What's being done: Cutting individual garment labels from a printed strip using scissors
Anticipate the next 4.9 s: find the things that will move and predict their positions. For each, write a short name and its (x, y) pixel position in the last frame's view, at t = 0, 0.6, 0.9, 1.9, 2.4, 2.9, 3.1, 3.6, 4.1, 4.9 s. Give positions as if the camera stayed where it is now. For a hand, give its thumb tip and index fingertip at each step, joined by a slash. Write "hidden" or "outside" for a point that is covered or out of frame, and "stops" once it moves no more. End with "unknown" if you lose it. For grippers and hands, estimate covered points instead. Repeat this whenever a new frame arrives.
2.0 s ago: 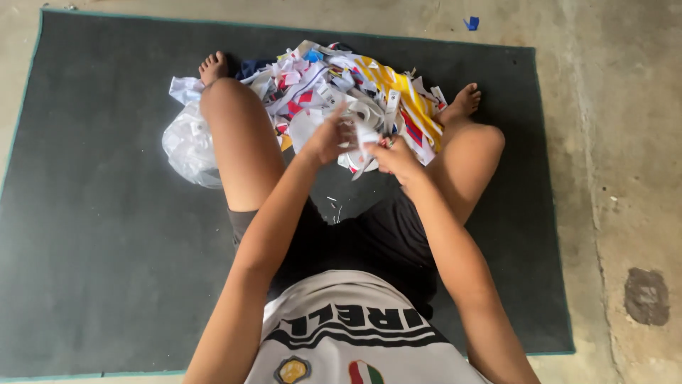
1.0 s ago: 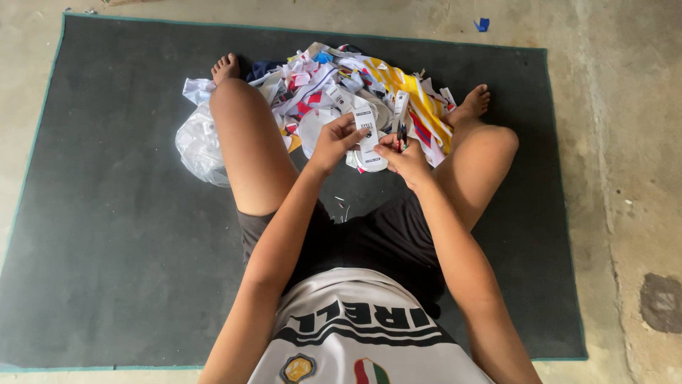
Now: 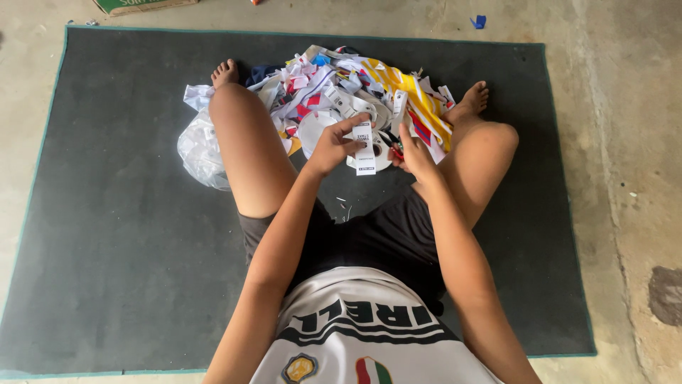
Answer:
red and green thread snips: (394, 153) (390, 142) (389, 142) (388, 143) (387, 142) (386, 142) (385, 141) (385, 142) (381, 143) (406, 139)
white printed label strip: (364, 147) (369, 155) stops
left hand: (364, 144)/(367, 113) (373, 155)/(379, 129) (375, 158)/(381, 130) (375, 159)/(380, 131) (375, 159)/(380, 130) (377, 159)/(382, 128) stops
right hand: (400, 123)/(389, 158) (398, 130)/(402, 152) (396, 131)/(400, 154) (395, 131)/(399, 155) (395, 131)/(399, 155) (395, 131)/(399, 152) (395, 130)/(398, 152) (395, 130)/(398, 151) (390, 131)/(394, 152) (422, 113)/(387, 132)

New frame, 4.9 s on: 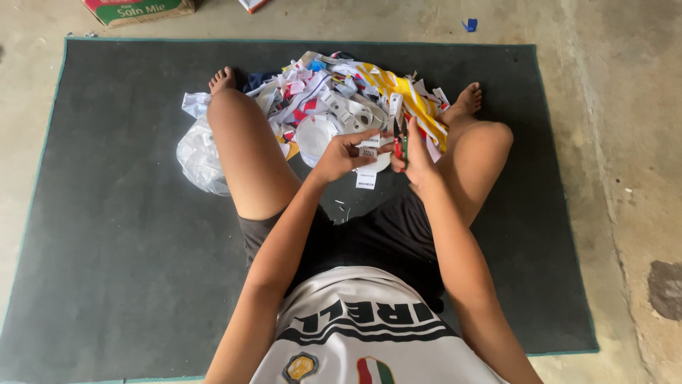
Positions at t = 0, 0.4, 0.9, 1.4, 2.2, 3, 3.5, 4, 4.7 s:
red and green thread snips: (401, 141) (415, 133) (430, 125) (432, 127) (419, 136) (398, 137) (410, 129) (401, 134) (383, 138)
white printed label strip: (368, 156) (385, 143) (391, 137) (407, 126) (398, 138) (373, 156) (379, 152) (363, 147) (367, 147)
cut white garment label: hidden (362, 188) (343, 190) (311, 128) hidden hidden hidden hidden hidden
left hand: (374, 160)/(380, 129) (373, 178)/(384, 160) (350, 175)/(359, 163) (317, 127)/(314, 125) (316, 127)/(317, 132) (370, 155)/(366, 114) (374, 163)/(378, 128) (365, 147)/(363, 121) (370, 154)/(370, 122)
right hand: (416, 116)/(382, 134) (430, 109)/(387, 116) (447, 103)/(408, 103) (444, 109)/(415, 110) (425, 115)/(400, 119) (403, 119)/(376, 122) (425, 106)/(385, 104) (414, 112)/(392, 128) (385, 123)/(391, 147)

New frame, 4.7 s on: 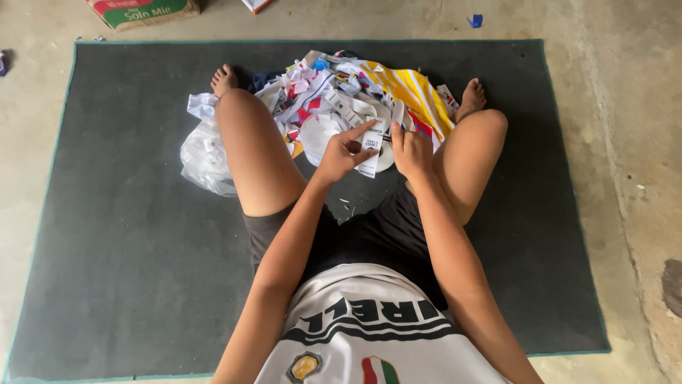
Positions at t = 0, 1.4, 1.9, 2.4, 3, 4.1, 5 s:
red and green thread snips: (389, 137) (388, 137) (387, 136) (387, 136) (387, 137) (383, 135) (404, 125)

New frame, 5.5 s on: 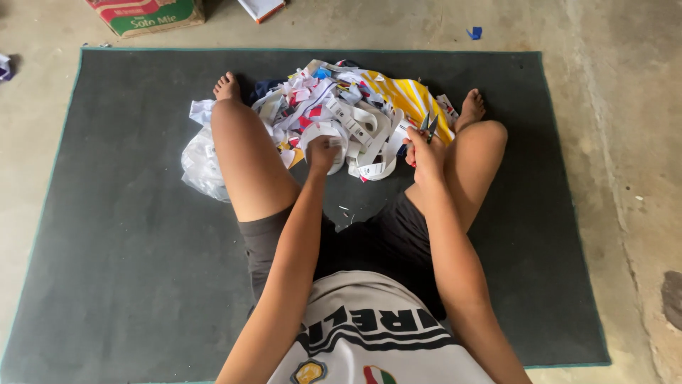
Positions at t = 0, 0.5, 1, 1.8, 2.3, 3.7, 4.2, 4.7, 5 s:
red and green thread snips: (427, 129) (427, 132) (411, 134) (387, 153) (394, 131) (390, 139) stops
white printed label strip: (394, 144) (395, 139) (381, 145) (361, 137) (359, 137) (373, 148) stops
left hand: (339, 146)/(336, 137) (338, 145)/(332, 136) (379, 144)/(372, 120) (362, 131)/(353, 100) (360, 136)/(353, 105) (377, 150)/(379, 121) stops
right hand: (410, 128)/(414, 137) (410, 130)/(416, 139) (390, 135)/(395, 144) (368, 163)/(378, 163) (385, 133)/(384, 130) (397, 126)/(401, 146) stops

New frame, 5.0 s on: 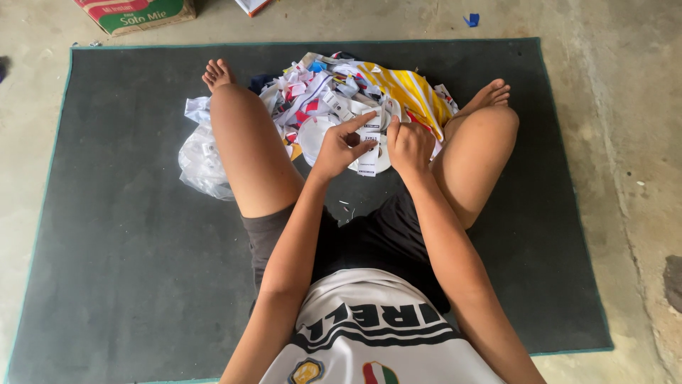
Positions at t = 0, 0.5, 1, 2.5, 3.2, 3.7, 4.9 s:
red and green thread snips: (384, 131) (382, 131) (381, 132) (385, 131) (416, 123) (431, 121) (442, 136)
white printed label strip: (369, 143) (369, 143) (370, 144) (367, 140) (384, 136) (406, 137) (415, 144)
cut white garment label: hidden hidden hidden hidden (358, 176) (324, 167) hidden
left hand: (374, 146)/(375, 115) (375, 146)/(375, 115) (375, 146)/(377, 116) (373, 144)/(372, 111) (358, 157)/(356, 131) (326, 157)/(329, 153) (323, 136)/(321, 126)
right hand: (393, 118)/(397, 139) (392, 117)/(395, 138) (391, 118)/(394, 139) (393, 119)/(393, 142) (400, 123)/(409, 128) (414, 125)/(420, 131) (427, 132)/(431, 137)

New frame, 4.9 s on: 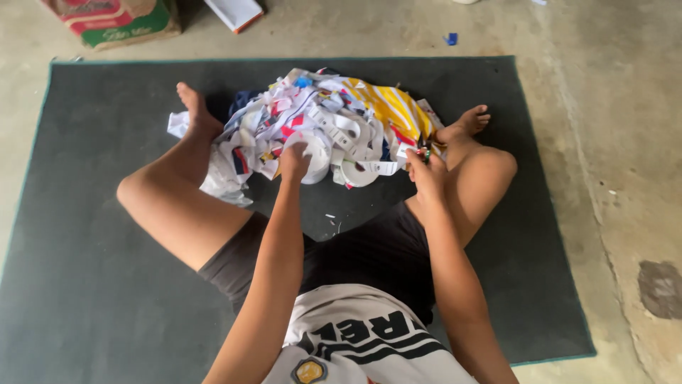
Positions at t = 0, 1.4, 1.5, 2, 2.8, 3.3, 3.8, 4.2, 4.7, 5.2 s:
red and green thread snips: (424, 153) (378, 167) (380, 166) (383, 147) (393, 138) (372, 151) (375, 153) (372, 155) (370, 149) (367, 150)
white printed label strip: (399, 160) (354, 151) (355, 150) (340, 157) (351, 143) (347, 155) (353, 161) (353, 163) (351, 160) (349, 157)
left hand: (309, 151)/(307, 141) (351, 148)/(348, 120) (355, 150)/(351, 119) (342, 157)/(338, 126) (355, 153)/(356, 117) (351, 160)/(346, 123) (358, 165)/(362, 136) (360, 161)/(364, 135) (357, 159)/(359, 133) (354, 158)/(356, 134)
right hand: (410, 148)/(414, 153) (363, 177)/(375, 181) (364, 176)/(375, 180) (379, 150)/(375, 155) (401, 130)/(387, 155) (379, 131)/(378, 153) (381, 137)/(382, 159) (377, 139)/(381, 159) (377, 135)/(381, 157) (373, 132)/(379, 154)

